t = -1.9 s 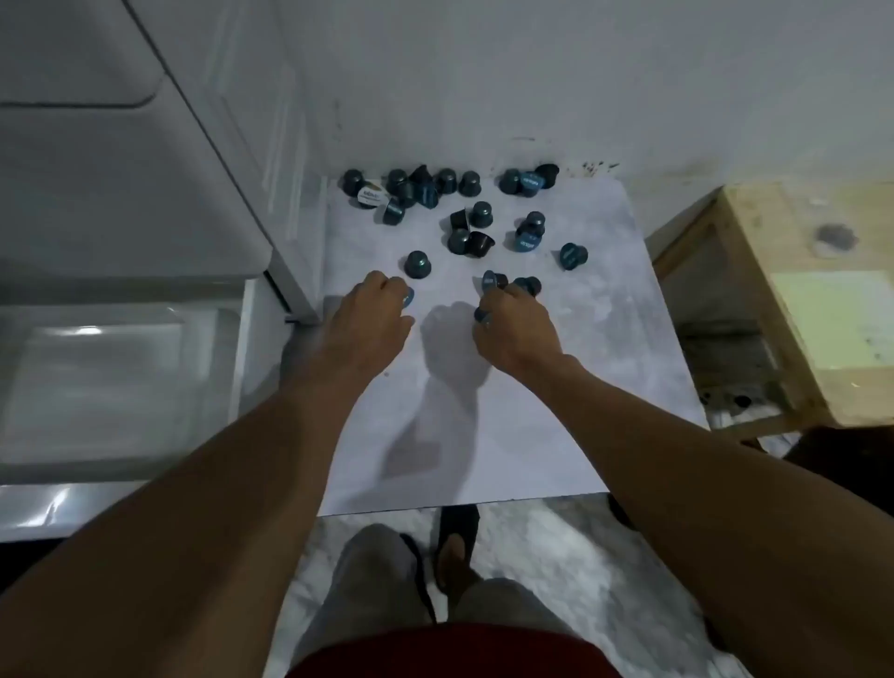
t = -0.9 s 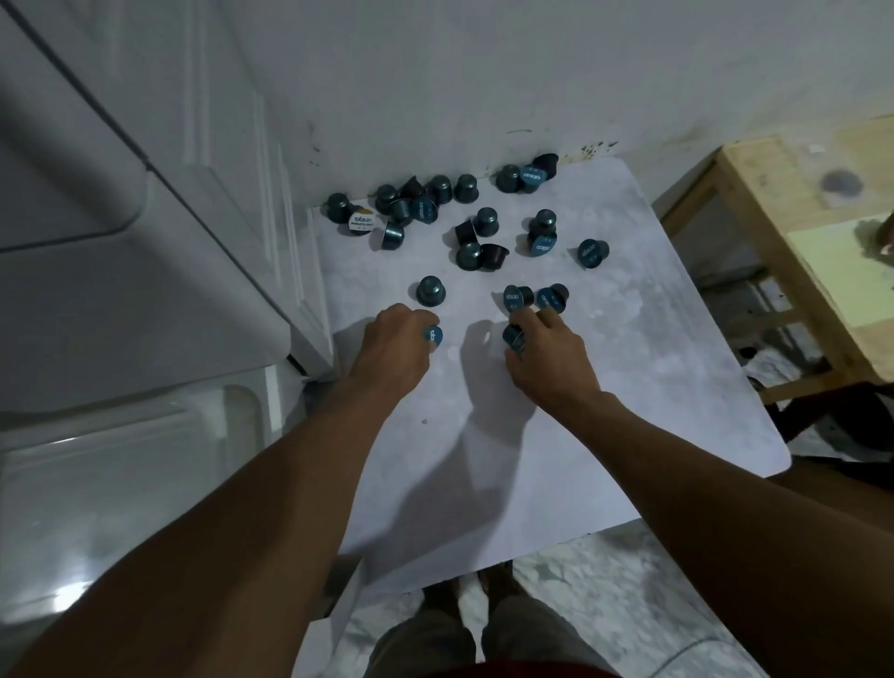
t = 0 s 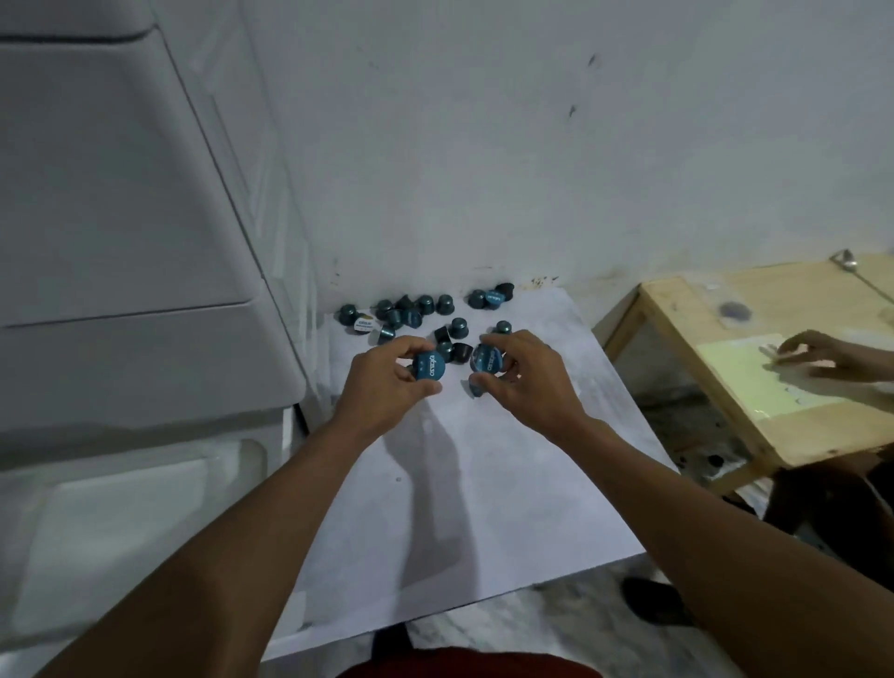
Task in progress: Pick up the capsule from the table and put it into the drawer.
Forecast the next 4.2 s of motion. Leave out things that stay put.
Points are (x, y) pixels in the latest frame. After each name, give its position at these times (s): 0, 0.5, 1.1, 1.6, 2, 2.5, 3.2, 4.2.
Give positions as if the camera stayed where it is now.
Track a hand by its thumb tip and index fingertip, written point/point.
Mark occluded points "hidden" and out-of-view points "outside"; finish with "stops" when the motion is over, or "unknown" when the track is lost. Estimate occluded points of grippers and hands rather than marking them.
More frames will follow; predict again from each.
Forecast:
teal coffee capsule: (429, 365) (317, 474) outside outside outside outside outside outside
teal coffee capsule: (486, 361) (400, 434) outside outside outside outside outside outside
left hand: (441, 389)/(436, 348) (336, 482)/(318, 424) outside outside outside/(5, 563) outside/(13, 595) outside/(4, 598) outside
right hand: (471, 376)/(481, 337) (384, 450)/(376, 397) (40, 589)/(45, 529) (25, 572)/(24, 516) (38, 583)/(46, 543) (37, 621)/(54, 583) (41, 617)/(37, 605) (16, 626)/(38, 598)

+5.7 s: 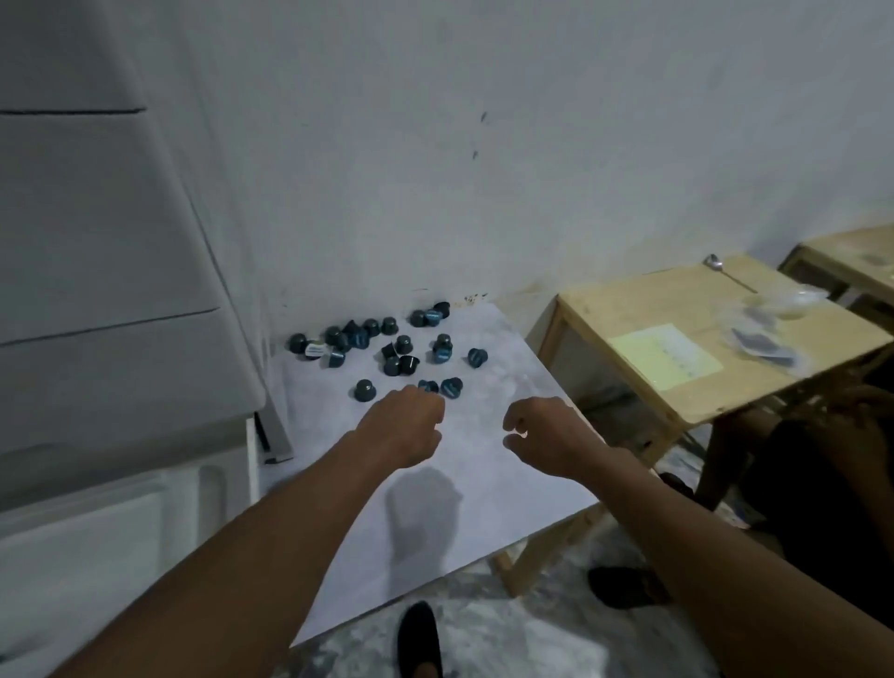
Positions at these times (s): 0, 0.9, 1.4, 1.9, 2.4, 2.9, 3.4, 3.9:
teal coffee capsule: (429, 387) (428, 389) (424, 388) (426, 391) (403, 399) (197, 491) outside (12, 609)
teal coffee capsule: (451, 387) (448, 384) (454, 382) (461, 386) (447, 394) (266, 476) (46, 562) (75, 592)
left hand: (435, 427)/(434, 414) (425, 392)/(423, 378) (428, 390)/(425, 373) (428, 393)/(427, 371) (412, 412)/(410, 382) (211, 519)/(207, 476) outside outside/(29, 589)
right hand: (504, 436)/(503, 427) (453, 390)/(444, 376) (452, 381)/(446, 369) (456, 388)/(458, 372) (442, 406)/(440, 377) (265, 501)/(263, 482) (38, 591)/(42, 558) (63, 622)/(68, 581)

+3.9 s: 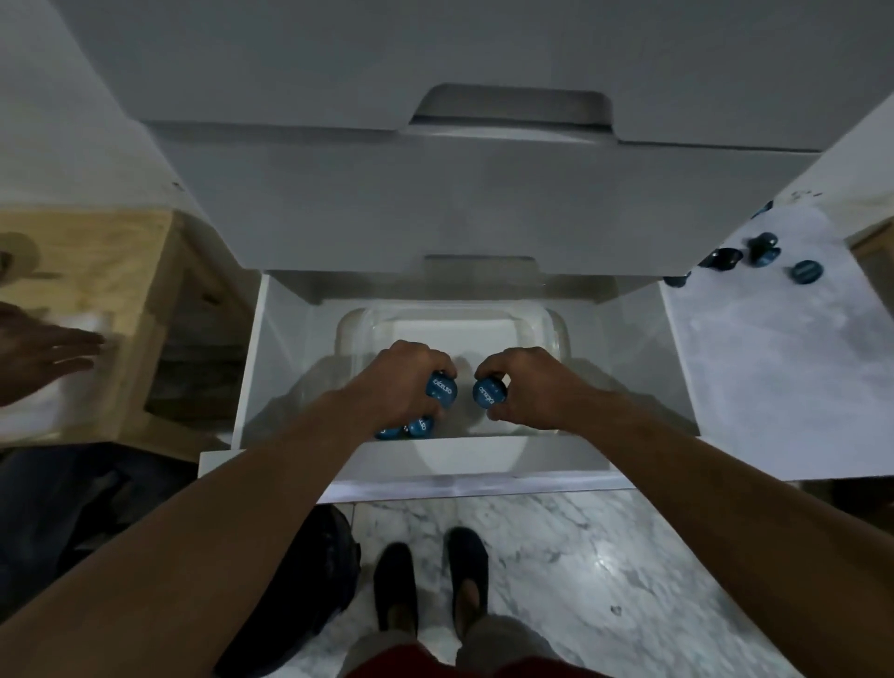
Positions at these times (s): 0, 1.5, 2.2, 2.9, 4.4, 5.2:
teal coffee capsule: (441, 389) (445, 418) (444, 420) (444, 420) (444, 420) hidden
teal coffee capsule: (489, 393) (480, 418) stops
left hand: (443, 415)/(451, 377) (436, 422)/(446, 392) (405, 411)/(428, 398) (404, 386)/(421, 377) (760, 304)/(752, 301) (697, 260)/(688, 253)
right hand: (491, 414)/(478, 381) (491, 417)/(474, 400) (485, 416)/(471, 401) (483, 414)/(478, 399) (854, 328)/(842, 331) (748, 248)/(743, 234)

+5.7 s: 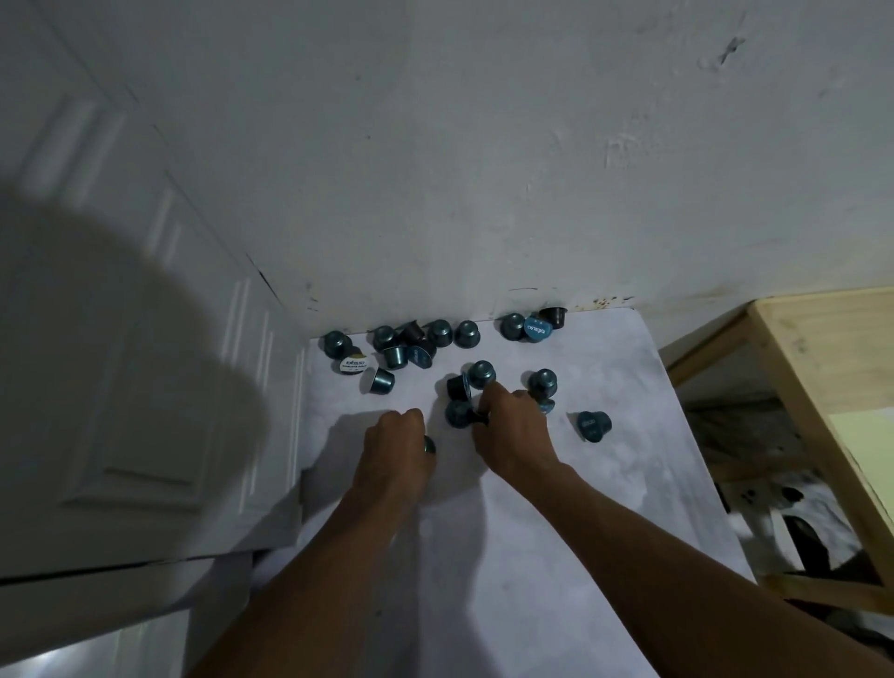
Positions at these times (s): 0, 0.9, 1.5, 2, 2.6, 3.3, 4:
white-lidded coffee capsule: (427, 446) (468, 515) outside outside outside outside outside
dark teal-lidded coffee capsule: (483, 415) (562, 508) outside outside outside outside outside
left hand: (426, 442)/(418, 440) (477, 540)/(477, 484) outside outside outside outside outside
right hand: (488, 419)/(485, 400) (556, 540)/(548, 480) outside outside outside outside outside

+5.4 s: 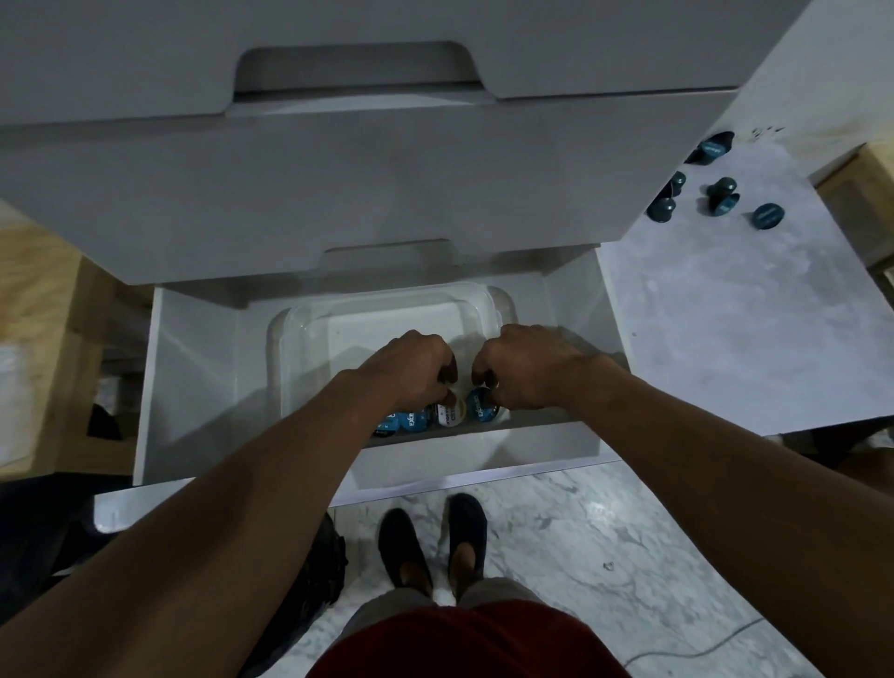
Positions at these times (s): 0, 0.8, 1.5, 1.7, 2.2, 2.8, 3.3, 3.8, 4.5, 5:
teal coffee capsule: (722, 203) (722, 203) (722, 203) (722, 203) hidden hidden (724, 202) (715, 206) (863, 188) (804, 331)
teal coffee capsule: (767, 217) (767, 217) (767, 217) (767, 217) (767, 217) (761, 211) (758, 211) (773, 215) outside (859, 292)
left hand: (448, 397)/(451, 374) (448, 336)/(439, 313) (833, 281)/(813, 266) (885, 254)/(869, 235) (773, 197)/(787, 178) (751, 193)/(736, 193) (715, 205)/(725, 186) (719, 216)/(708, 189) (857, 217)/(856, 163) (793, 359)/(772, 297)
right hand: (484, 394)/(472, 374) (568, 347)/(575, 324) (880, 323)/(882, 317) outside (836, 218)/(826, 199) (766, 212)/(754, 196) (761, 208)/(753, 194) (773, 214)/(767, 198) (886, 219)/(892, 177) (834, 326)/(834, 256)

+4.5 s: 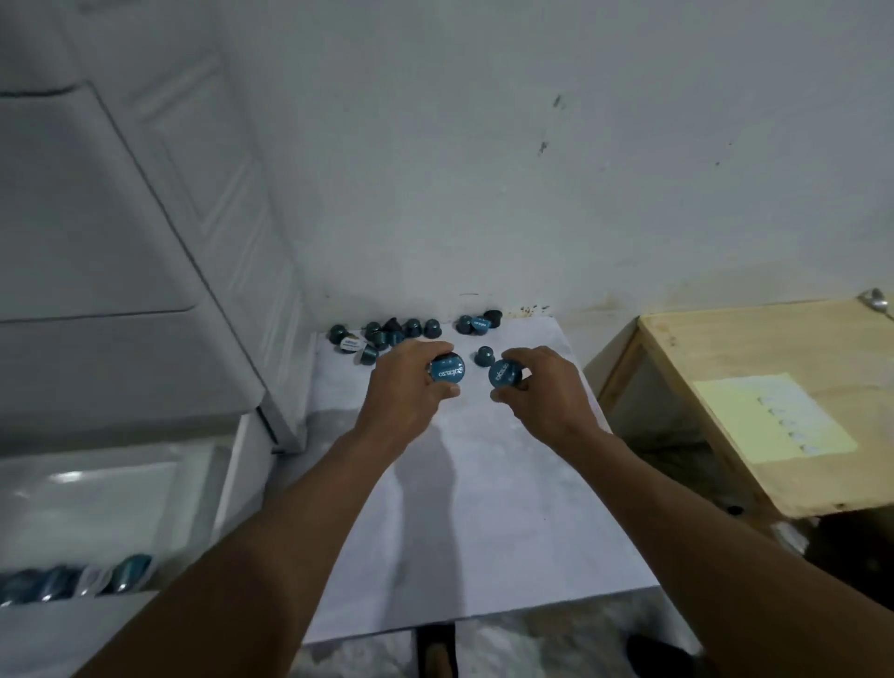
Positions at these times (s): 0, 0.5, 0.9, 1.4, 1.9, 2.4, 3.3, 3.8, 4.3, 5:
teal coffee capsule: (447, 368) (213, 504) outside outside outside outside outside outside outside outside
teal coffee capsule: (504, 373) (327, 467) (24, 519) outside (18, 506) (10, 534) outside outside outside hidden
left hand: (459, 391)/(452, 347) (246, 536)/(225, 474) outside outside outside outside outside outside outside outside/(1, 491)
right hand: (494, 392)/(500, 356) (307, 501)/(318, 434) (22, 553)/(39, 514) outside (7, 529)/(20, 492) outside/(20, 514) outside/(4, 533) outside/(7, 532) (15, 516)/(40, 490) (99, 527)/(135, 492)

